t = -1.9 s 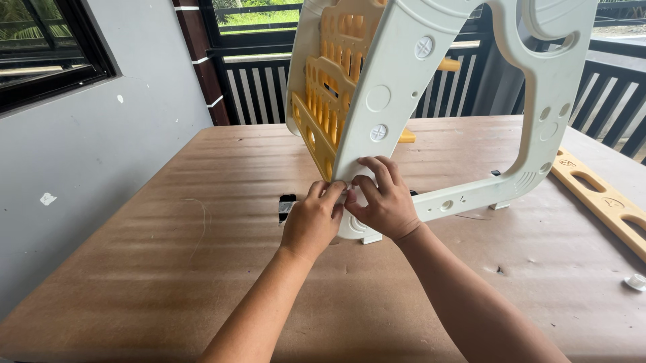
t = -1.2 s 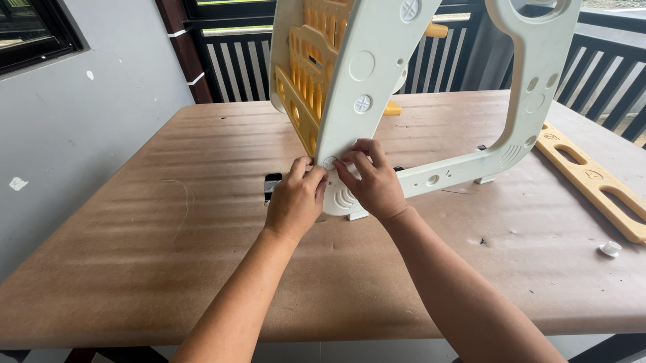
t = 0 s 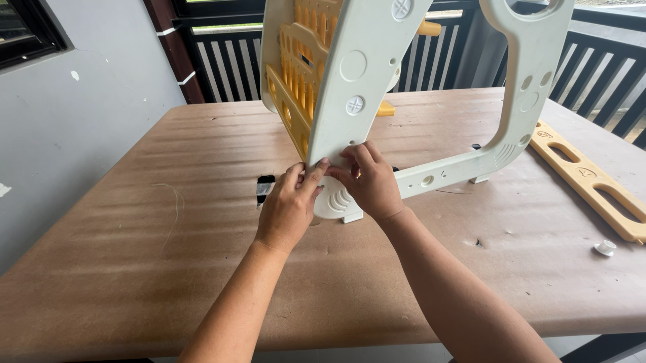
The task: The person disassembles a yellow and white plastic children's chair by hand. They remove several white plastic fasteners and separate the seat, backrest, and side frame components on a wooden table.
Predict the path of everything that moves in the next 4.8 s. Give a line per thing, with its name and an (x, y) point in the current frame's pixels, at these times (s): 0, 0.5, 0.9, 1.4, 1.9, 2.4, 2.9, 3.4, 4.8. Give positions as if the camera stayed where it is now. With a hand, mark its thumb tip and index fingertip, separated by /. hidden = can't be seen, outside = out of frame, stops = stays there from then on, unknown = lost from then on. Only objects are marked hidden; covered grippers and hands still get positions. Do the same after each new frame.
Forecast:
white and yellow plastic chair frame: (382, 66) (382, 66) (382, 66) (382, 66) (382, 66) (382, 66) (382, 66) (384, 54) (346, 52)
yellow plastic slat with oval holes: (287, 111) (287, 111) (287, 111) (287, 111) (287, 111) (287, 111) (287, 111) (287, 110) (349, 162)
left hand: (322, 192)/(326, 165) (322, 193)/(325, 164) (322, 192)/(316, 166) (321, 189)/(315, 170) (307, 186)/(320, 164) (327, 175)/(329, 170) (297, 158)/(308, 170) (293, 133)/(304, 162) (204, 137)/(199, 141)
right hand: (330, 174)/(345, 160) (328, 174)/(341, 159) (330, 172)/(339, 161) (331, 176)/(331, 160) (317, 177)/(330, 165) (320, 180)/(332, 167) (306, 190)/(325, 157) (308, 160)/(387, 126) (481, 183)/(485, 157)

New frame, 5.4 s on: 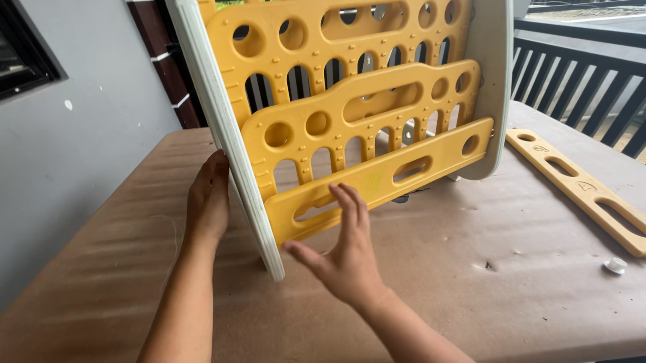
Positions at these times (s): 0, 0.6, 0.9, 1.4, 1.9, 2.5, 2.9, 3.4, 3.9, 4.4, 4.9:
white and yellow plastic chair frame: (338, 96) (338, 92) (324, 90) (300, 99) (312, 106) (319, 110) (318, 113) (323, 112) stops
yellow plastic slat with oval holes: (389, 179) (394, 183) (445, 170) (391, 210) (401, 199) (405, 199) (405, 196) (410, 204) stops
white plastic screw fastener: hidden hidden hidden (463, 207) (463, 207) (490, 226) (480, 219) (471, 211) stops
left hand: (217, 155)/(225, 150) (209, 106)/(257, 115) (300, 123)/(313, 119) (432, 115)/(395, 121) (405, 230)/(398, 228) (415, 234)/(396, 206) (418, 235)/(407, 211) (420, 222)/(442, 202) (433, 226)/(444, 199) (436, 230)/(453, 201) (432, 229)/(446, 201)
right hand: (291, 250)/(337, 190) (268, 244)/(270, 196) (350, 259)/(336, 217) (433, 214)/(444, 166) (444, 214)/(459, 202) (447, 208)/(456, 203) (451, 206)/(454, 202) (447, 207)/(458, 185) (447, 208)/(454, 186) (441, 211)/(453, 188) (448, 209)/(450, 190)

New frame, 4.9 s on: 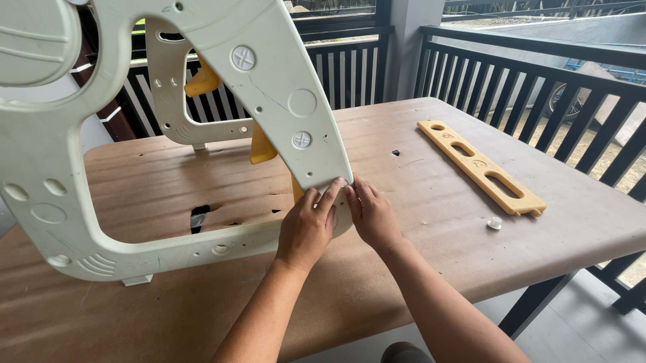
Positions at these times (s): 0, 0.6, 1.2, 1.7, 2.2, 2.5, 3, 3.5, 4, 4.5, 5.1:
white plastic screw fastener: (344, 184) (346, 185) (345, 184) (347, 183) (343, 180) (341, 181) (342, 183) (344, 182) (348, 182) (346, 184) (452, 201)
left hand: (333, 209)/(340, 181) (339, 209)/(344, 184) (344, 200)/(341, 183) (347, 202)/(342, 180) (340, 198)/(338, 182) (340, 200)/(340, 177) (338, 197)/(332, 178) (341, 203)/(337, 178) (343, 192)/(343, 176) (346, 194)/(341, 176) (438, 212)/(440, 204)
right hand: (347, 189)/(349, 172) (353, 185)/(350, 183) (352, 181)/(349, 187) (359, 182)/(349, 187) (353, 184)/(348, 188) (356, 186)/(347, 187) (356, 180)/(347, 189) (353, 185)/(348, 192) (350, 193)/(354, 174) (351, 195)/(348, 183) (450, 206)/(452, 193)

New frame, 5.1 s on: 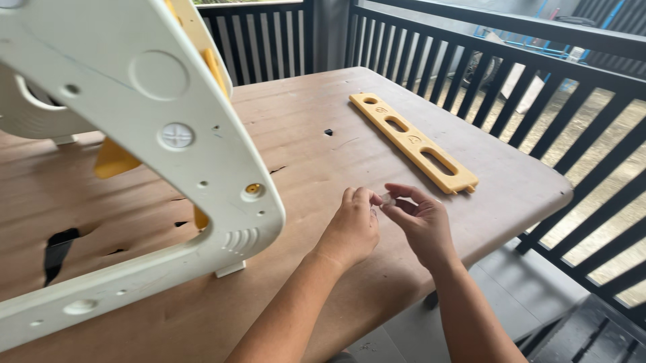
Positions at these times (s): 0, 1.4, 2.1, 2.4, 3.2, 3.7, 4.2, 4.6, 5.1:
white and yellow plastic chair frame: (81, 111) (55, 86) (49, 62) (59, 64) (53, 63) (29, 69) outside (11, 77) (192, 104)
yellow plastic slat with oval holes: (214, 73) (214, 73) (228, 72) (241, 80) (224, 83) (204, 90) (255, 101) (248, 136) (386, 104)
white plastic screw fastener: (387, 200) (442, 219) stops
left hand: (373, 211)/(375, 201) (235, 201)/(167, 180) (278, 188)/(161, 183) (282, 190)/(168, 186) (277, 189)/(158, 180) (267, 192)/(189, 195) (232, 215)/(135, 203) (261, 212)/(170, 201) (391, 149)/(370, 130)
right hand: (385, 203)/(386, 187) (281, 153)/(284, 163) (234, 132)/(214, 149) (235, 133)/(212, 147) (227, 131)/(204, 143) (216, 130)/(190, 135) (276, 118)/(261, 140) (267, 169)/(256, 180) (392, 167)/(420, 127)

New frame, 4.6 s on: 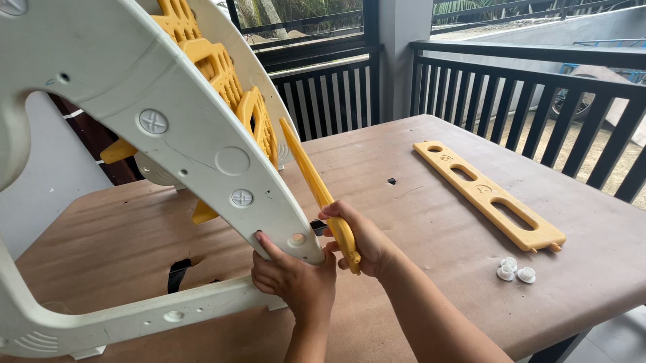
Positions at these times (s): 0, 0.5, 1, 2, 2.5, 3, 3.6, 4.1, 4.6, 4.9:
white and yellow plastic chair frame: (161, 146) (274, 156) (274, 156) (274, 156) (274, 156) (274, 156) (274, 156) (126, 157) (138, 158) (139, 158)
yellow plastic slat with oval holes: (318, 192) (441, 157) (484, 172) (485, 170) (482, 177) (484, 177) (475, 187) stops
white plastic screw fastener: (241, 198) (241, 198) (241, 198) (241, 198) (241, 198) (241, 198) (241, 198) (241, 198) (241, 198) (255, 193)
left hand: (326, 252)/(255, 240) (454, 194)/(432, 175) (500, 207)/(494, 201) (505, 188)/(469, 179) (511, 204)/(478, 192) (507, 201)/(471, 192) (351, 245)/(353, 239) (254, 252)/(238, 220) (265, 244)/(255, 216) (266, 241)/(250, 211)
right hand: (332, 214)/(323, 222) (456, 214)/(487, 172) (506, 217)/(531, 172) (542, 185)/(527, 174) (522, 206)/(523, 191) (519, 208)/(528, 191) (359, 234)/(359, 208) (282, 250)/(290, 209) (262, 212)/(271, 193) (262, 201)/(266, 190)

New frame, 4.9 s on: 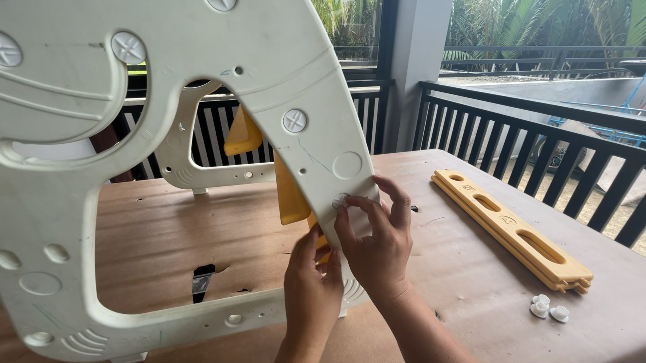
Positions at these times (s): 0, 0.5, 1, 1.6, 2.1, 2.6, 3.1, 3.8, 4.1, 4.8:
left hand: (335, 250)/(322, 219) (342, 229)/(338, 199) (347, 233)/(338, 194) (346, 230)/(337, 202) (341, 236)/(346, 199) (340, 229)/(334, 196) (336, 235)/(332, 201) (338, 240)/(329, 200) (336, 241)/(338, 201) (325, 244)/(331, 204)
right hand: (343, 211)/(350, 201) (339, 210)/(348, 201) (350, 197)/(376, 157) (345, 199)/(377, 150) (347, 209)/(373, 173) (353, 214)/(369, 187) (349, 233)/(337, 202) (355, 248)/(343, 200) (356, 245)/(341, 201) (360, 254)/(343, 205)

